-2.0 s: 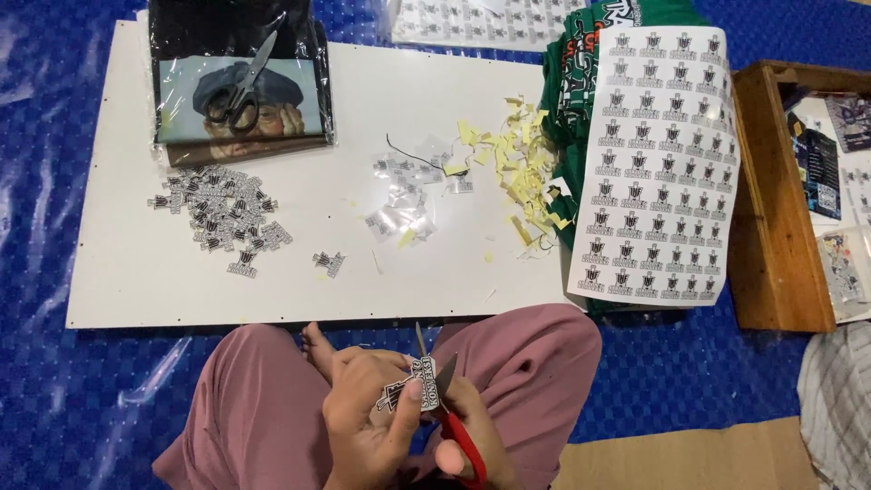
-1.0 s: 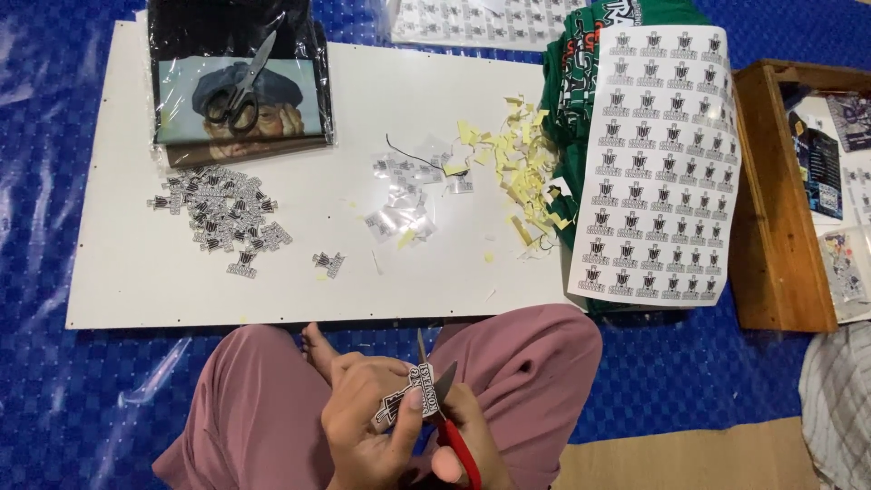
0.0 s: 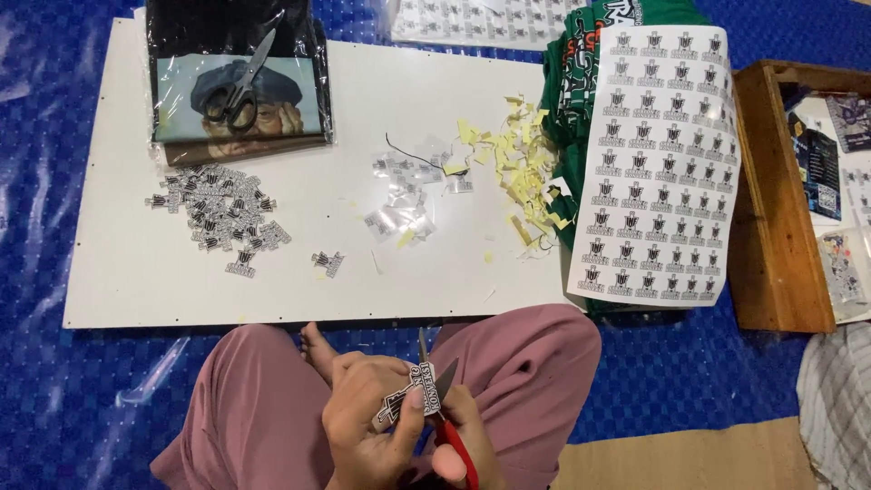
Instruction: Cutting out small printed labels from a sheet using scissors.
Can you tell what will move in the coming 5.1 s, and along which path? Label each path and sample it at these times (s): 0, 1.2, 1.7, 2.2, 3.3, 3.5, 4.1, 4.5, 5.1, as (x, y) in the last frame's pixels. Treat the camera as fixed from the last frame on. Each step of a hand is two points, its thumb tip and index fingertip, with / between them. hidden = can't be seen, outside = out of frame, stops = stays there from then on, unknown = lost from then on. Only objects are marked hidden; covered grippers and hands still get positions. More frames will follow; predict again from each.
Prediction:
small black-and-white printed label: (412, 393) (411, 397) (410, 399) (408, 400) (416, 403) (416, 403) (406, 408) stops
left hand: (420, 391)/(416, 400) (421, 398)/(415, 401) (420, 401)/(414, 404) (418, 399)/(414, 406) (426, 405)/(418, 407) (426, 406)/(419, 409) (417, 410)/(412, 412) (414, 411)/(411, 413) (416, 414)/(408, 426)
right hand: (450, 462)/(404, 408) (428, 442)/(414, 424) (460, 467)/(412, 425) (453, 469)/(415, 429) (430, 443)/(423, 411) (427, 424)/(417, 418) (456, 473)/(415, 433) (476, 480)/(405, 428) (440, 458)/(416, 407)

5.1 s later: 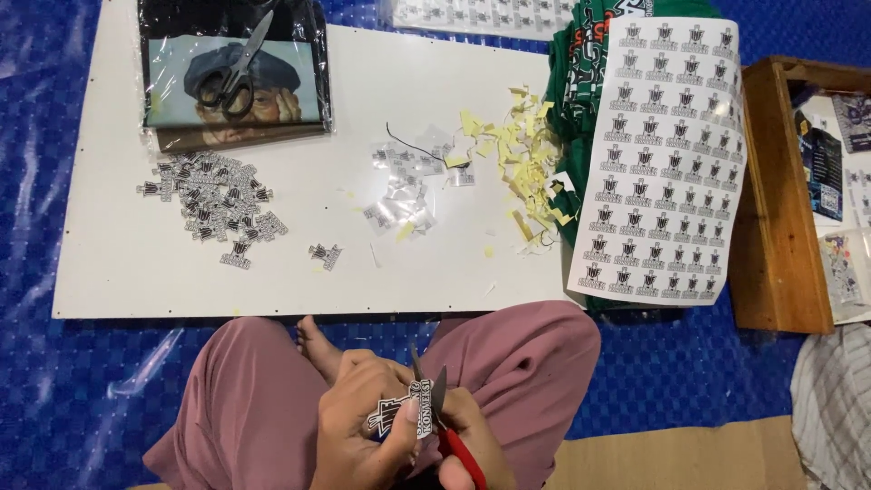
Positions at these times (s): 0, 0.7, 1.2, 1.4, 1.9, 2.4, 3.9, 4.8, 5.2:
red-handled scissors: (442, 427) (440, 428) (440, 427) (439, 427) (439, 427) (441, 428) (437, 429) (434, 410) (434, 408)
left hand: (416, 412)/(408, 425) (421, 416)/(407, 428) (417, 418)/(404, 426) (416, 416)/(403, 422) (417, 418)/(405, 424) (422, 417)/(407, 428) (410, 409)/(404, 419) (402, 395)/(394, 405) (403, 395)/(395, 406)
right hand: (439, 456)/(414, 402) (464, 477)/(415, 399) (431, 453)/(412, 430) (444, 461)/(412, 430) (456, 468)/(404, 426) (464, 473)/(405, 426) (460, 465)/(403, 425) (458, 456)/(397, 415) (436, 445)/(399, 415)

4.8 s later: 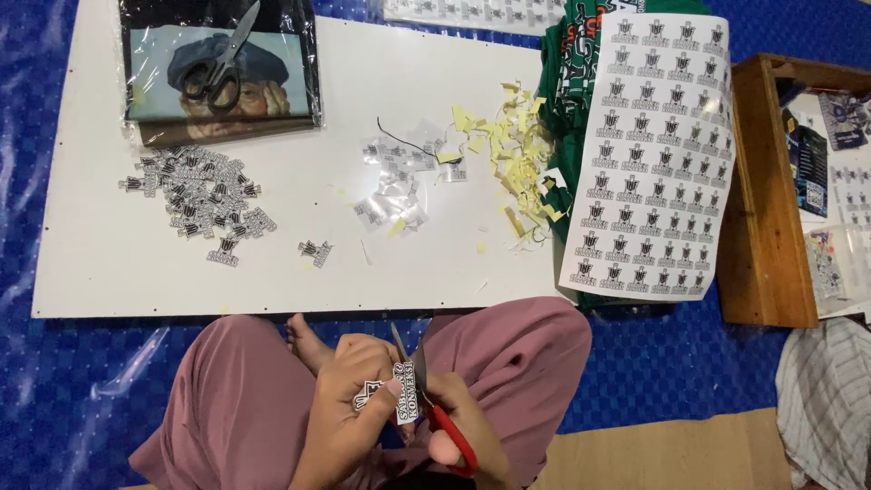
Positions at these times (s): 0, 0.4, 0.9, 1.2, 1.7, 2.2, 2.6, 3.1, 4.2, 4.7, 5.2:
small black-and-white printed label: (391, 393) (390, 393) (390, 395) (391, 397) (398, 392) (406, 384) (386, 392) (391, 393) (376, 347) (368, 341) (363, 344)
left hand: (398, 392)/(390, 401) (398, 392)/(390, 403) (399, 393)/(392, 404) (401, 393)/(391, 404) (404, 389)/(394, 399) (411, 382)/(408, 387) (398, 390)/(388, 399) (404, 390)/(387, 401) (387, 356)/(376, 312) (379, 353)/(362, 307) (372, 356)/(349, 304)
right hand: (455, 454)/(392, 412) (432, 443)/(394, 411) (452, 449)/(387, 405) (448, 447)/(389, 409) (435, 436)/(390, 401) (455, 443)/(398, 413) (467, 460)/(395, 407) (457, 454)/(388, 401) (445, 430)/(410, 406) (432, 428)/(413, 410) (425, 427)/(416, 417)

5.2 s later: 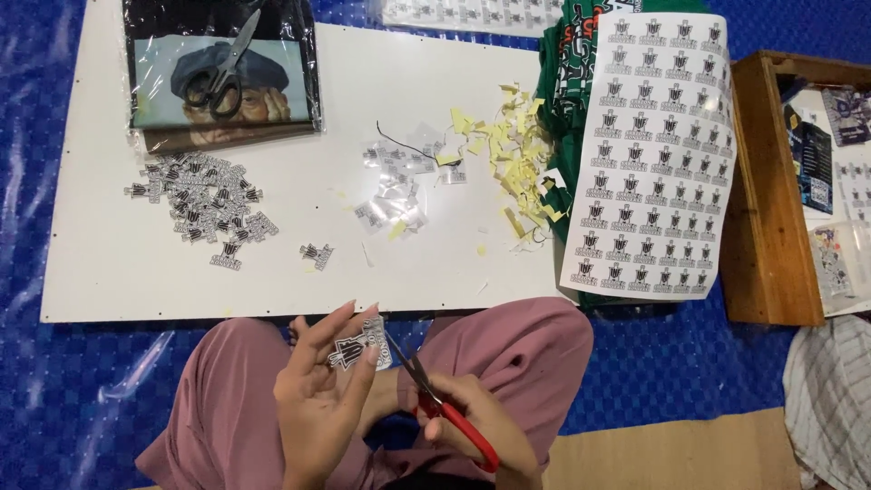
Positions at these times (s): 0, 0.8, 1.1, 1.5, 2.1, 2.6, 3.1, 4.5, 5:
small black-and-white printed label: (362, 347) (410, 378) (408, 382) (402, 396) stops
left hand: (371, 359)/(348, 308) (411, 383)/(375, 301) (406, 387)/(403, 379) (402, 396)/(394, 403) (400, 402)/(399, 404) (400, 405)/(396, 408) (398, 405)/(394, 407) (399, 399)/(396, 406) (397, 395)/(387, 403)
right hand: (424, 429)/(416, 419) (452, 418)/(406, 395) (444, 421)/(406, 407) (447, 435)/(417, 422) (455, 437)/(401, 411) (456, 439)/(400, 410) (449, 439)/(410, 420) (427, 434)/(399, 416) (433, 437)/(398, 421)

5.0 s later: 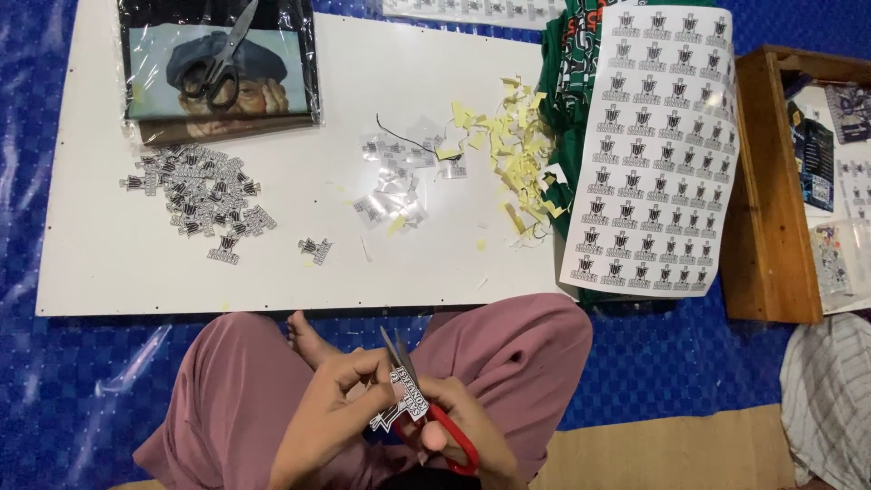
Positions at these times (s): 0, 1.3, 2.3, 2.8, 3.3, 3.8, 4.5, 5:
red-handled scissors: (426, 406) (490, 320) (496, 341) (519, 341) (472, 377) (498, 347) (450, 391) (449, 393)
small black-and-white printed label: (401, 400) (428, 329) (435, 361) (446, 347) (410, 362) (428, 365) (412, 365) (416, 371)
left hand: (397, 394)/(387, 401) (413, 341)/(410, 330) (429, 365)/(421, 357) (422, 377)/(423, 322) (419, 352)/(416, 347) (431, 365)/(431, 363) (418, 363)/(416, 374) (423, 369)/(419, 377)
right hand: (434, 437)/(399, 419) (452, 337)/(458, 311) (451, 350)/(465, 337) (478, 341)/(491, 316) (425, 387)/(435, 362) (459, 355)/(462, 329) (455, 447)/(409, 378) (464, 456)/(411, 383)

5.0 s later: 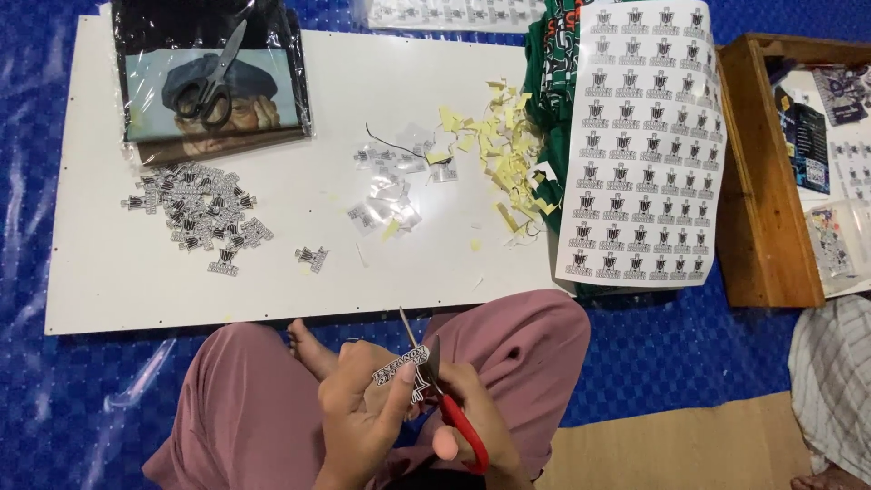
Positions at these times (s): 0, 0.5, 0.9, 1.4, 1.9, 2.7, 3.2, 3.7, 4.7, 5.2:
small black-and-white printed label: (404, 372) (405, 375) (406, 374) (406, 375) (406, 375) (406, 377) (410, 384) (424, 390) stops
left hand: (411, 370)/(408, 378) (412, 372)/(411, 382) (413, 372)/(410, 381) (412, 373)/(407, 381) (411, 373)/(409, 385) (412, 377)/(409, 386) (416, 386)/(413, 394) (415, 397)/(410, 406) (418, 397)/(413, 420) (416, 397)/(411, 411)
right hand: (449, 451)/(403, 387) (450, 452)/(401, 390) (449, 443)/(409, 374) (453, 451)/(402, 390) (450, 449)/(404, 397) (443, 441)/(403, 398) (449, 447)/(412, 384) (453, 449)/(424, 397) (446, 447)/(407, 419) (445, 449)/(411, 421)

